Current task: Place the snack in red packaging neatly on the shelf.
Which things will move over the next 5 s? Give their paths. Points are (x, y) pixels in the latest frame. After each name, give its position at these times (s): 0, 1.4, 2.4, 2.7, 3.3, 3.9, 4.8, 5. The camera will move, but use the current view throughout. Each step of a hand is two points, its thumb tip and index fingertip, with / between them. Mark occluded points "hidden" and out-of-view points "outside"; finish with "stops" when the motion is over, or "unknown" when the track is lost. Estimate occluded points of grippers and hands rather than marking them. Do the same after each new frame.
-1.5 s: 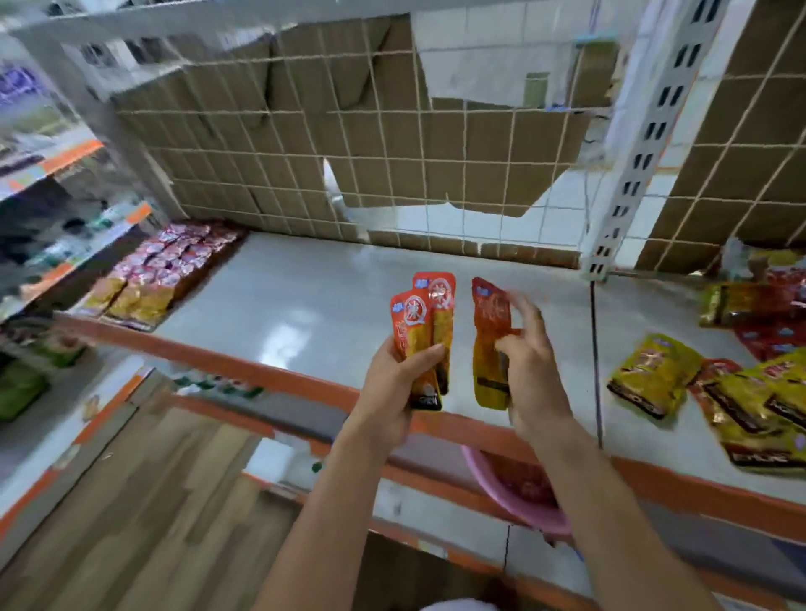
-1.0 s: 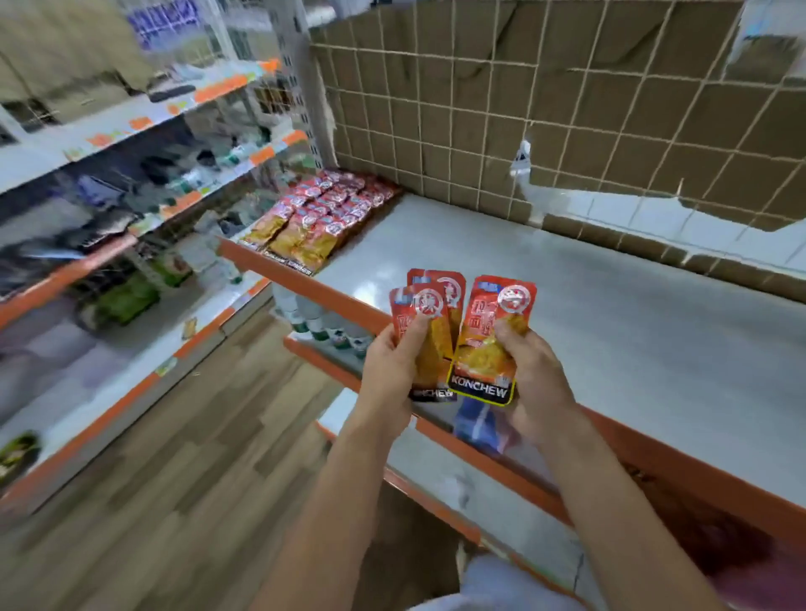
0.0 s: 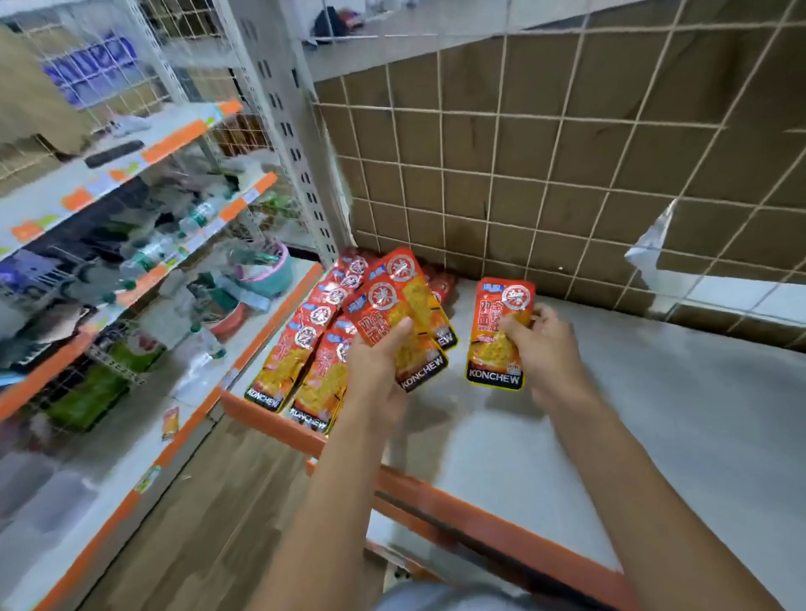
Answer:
red KONCHEW snack packet: (500, 333) (459, 337) hidden hidden hidden hidden hidden hidden
red KONCHEW snack packet: (422, 296) (450, 276) (473, 324) (474, 322) (465, 335) hidden hidden hidden
red KONCHEW snack packet: (397, 334) (402, 288) (399, 292) (404, 293) (429, 289) (459, 332) stops
left hand: (417, 326)/(407, 309) (431, 289)/(428, 276) (422, 283)/(410, 273) (426, 284)/(416, 275) (436, 279)/(442, 277) (429, 291)/(430, 281) (422, 299)/(427, 288) (422, 303)/(428, 290)
right hand: (495, 323)/(505, 313) (450, 266)/(445, 262) (478, 300)/(496, 301) (480, 302)/(495, 305) (449, 284)/(445, 276) (477, 321)/(490, 318) (480, 325)/(492, 321) (485, 324)/(496, 320)

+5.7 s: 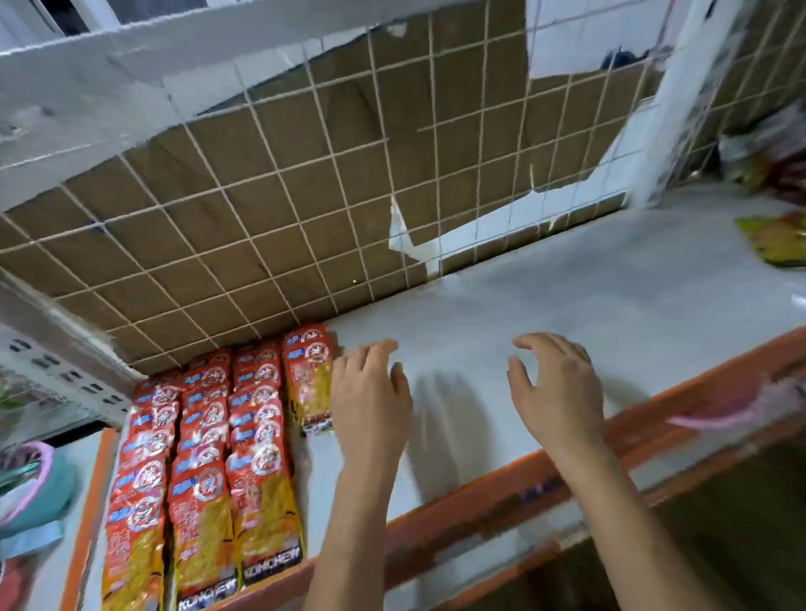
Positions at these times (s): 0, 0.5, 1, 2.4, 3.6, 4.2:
red KONCHEW snack packet: hidden hidden hidden outside outside (738, 285)
red KONCHEW snack packet: hidden hidden hidden outside outside (713, 337)
left hand: (392, 371)/(390, 347) (729, 333)/(720, 306) outside/(805, 217) (788, 137)/(803, 135) outside/(754, 187) (724, 301)/(661, 324)
right hand: (515, 361)/(517, 343) outside outside outside outside (770, 263)/(770, 256)

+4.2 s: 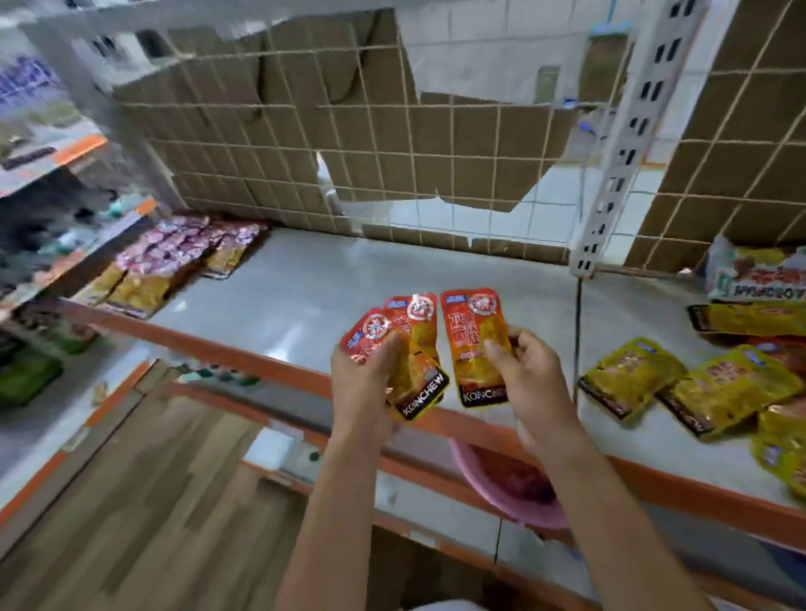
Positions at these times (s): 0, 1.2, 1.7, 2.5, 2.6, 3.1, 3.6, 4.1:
red KONCHEW snack packet: (477, 346) (138, 244) (118, 223) (60, 211) (60, 211) hidden hidden hidden
red KONCHEW snack packet: (418, 330) (135, 269) (137, 214) (157, 219) (168, 229) (182, 267) (185, 269) hidden
red KONCHEW snack packet: (394, 363) (132, 296) (138, 240) (162, 243) (170, 246) (160, 252) (168, 253) (197, 282)
left hand: (404, 337)/(380, 333) (129, 282)/(125, 278) (139, 227)/(137, 229) (167, 231)/(168, 225) (173, 236)/(179, 230) (163, 236)/(166, 232) (168, 239)/(172, 235) (172, 243)/(179, 235)
right hand: (483, 340)/(482, 333) (224, 270)/(223, 269) (222, 259)/(230, 259) (208, 238)/(216, 240) (192, 238)/(189, 237) (206, 263)/(213, 263) (192, 242)/(194, 245) (206, 277)/(203, 276)

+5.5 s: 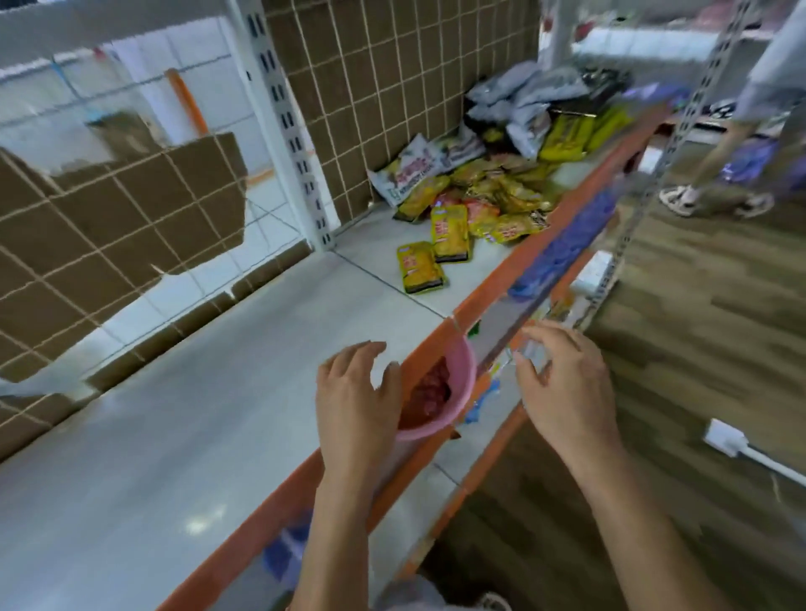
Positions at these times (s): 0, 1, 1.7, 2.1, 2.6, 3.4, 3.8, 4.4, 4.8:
red KONCHEW snack packet: hidden hidden hidden hidden (449, 201) (451, 177) (438, 189) (335, 400) outside
red KONCHEW snack packet: hidden hidden (506, 141) (432, 196) (422, 219) (443, 246) (418, 253) (299, 465) outside
red KONCHEW snack packet: hidden (449, 197) (445, 186) (425, 192) (415, 211) (434, 238) (414, 253) (295, 473) outside
left hand: (389, 364)/(383, 343) (481, 213)/(452, 196) (445, 173)/(431, 173) (436, 178)/(418, 184) (424, 197)/(398, 205) (437, 223)/(409, 239) (404, 236)/(389, 244) (324, 408)/(263, 439) outside
right hand: (520, 357)/(524, 333) (525, 182)/(525, 177) (501, 165)/(504, 135) (451, 185)/(445, 153) (463, 225)/(455, 203) (454, 188)/(452, 190) (443, 200)/(444, 196) (320, 369)/(304, 358) outside

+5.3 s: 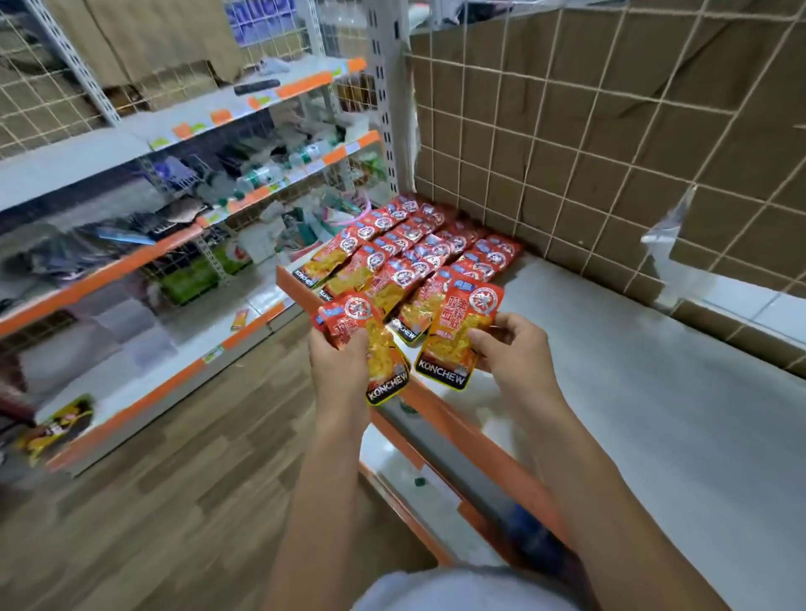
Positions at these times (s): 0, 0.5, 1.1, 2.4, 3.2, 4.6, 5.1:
red KONCHEW snack packet: (458, 333) (412, 311) (419, 315) (419, 315) (419, 315) (419, 315) hidden
red KONCHEW snack packet: (366, 346) (366, 267) (459, 257) hidden hidden hidden hidden
red KONCHEW snack packet: (353, 350) (337, 265) (426, 222) (501, 221) (514, 269) (546, 298) hidden
left hand: (362, 328)/(347, 312) (367, 240)/(338, 248) (470, 232)/(434, 226) (509, 221)/(514, 223) (494, 258)/(495, 240) (776, 523)/outside outside
right hand: (468, 332)/(471, 321) (426, 318)/(434, 315) (498, 279)/(487, 282) (519, 242)/(530, 234) (536, 275)/(558, 284) outside unknown

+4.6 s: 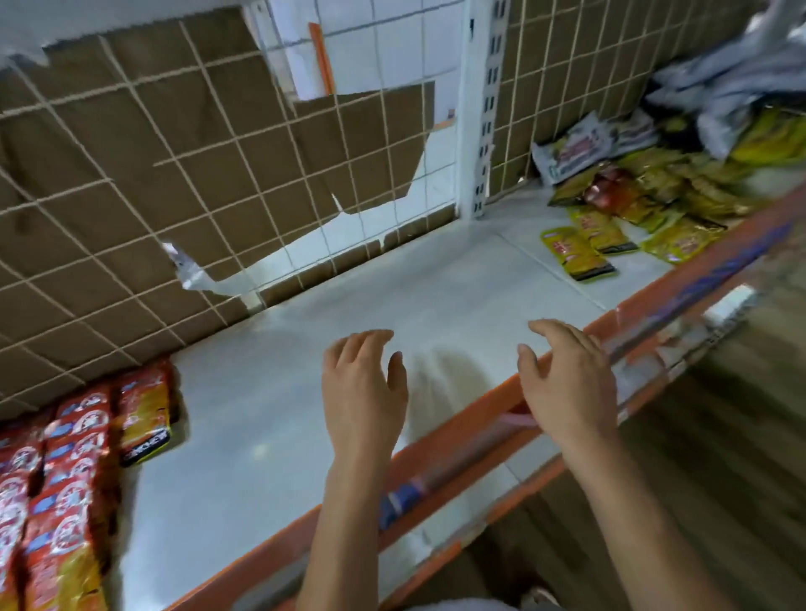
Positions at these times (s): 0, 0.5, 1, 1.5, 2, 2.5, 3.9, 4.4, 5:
red KONCHEW snack packet: (613, 193) (613, 193) (613, 193) (611, 186) (582, 194) (569, 210) (568, 199) (581, 208) (596, 268)
red KONCHEW snack packet: hidden hidden hidden hidden (592, 197) (593, 191) (596, 203) (606, 208) (599, 259)
red KONCHEW snack packet: hidden hidden hidden hidden hidden hidden (604, 177) (601, 178) (633, 196)
left hand: (394, 356)/(388, 333) (586, 309)/(577, 284) (626, 204)/(598, 197) (605, 189)/(568, 173) (554, 178)/(566, 175) (581, 189)/(549, 190) (593, 183)/(571, 187) (598, 189)/(581, 193) (589, 242)/(572, 247)
right hand: (523, 345)/(530, 323) (710, 321)/(721, 299) (678, 226)/(679, 211) (638, 190)/(614, 170) (605, 195)/(600, 181) (599, 203)/(595, 181) (601, 183)/(604, 171) (601, 195)/(599, 197) (640, 165)/(632, 169)

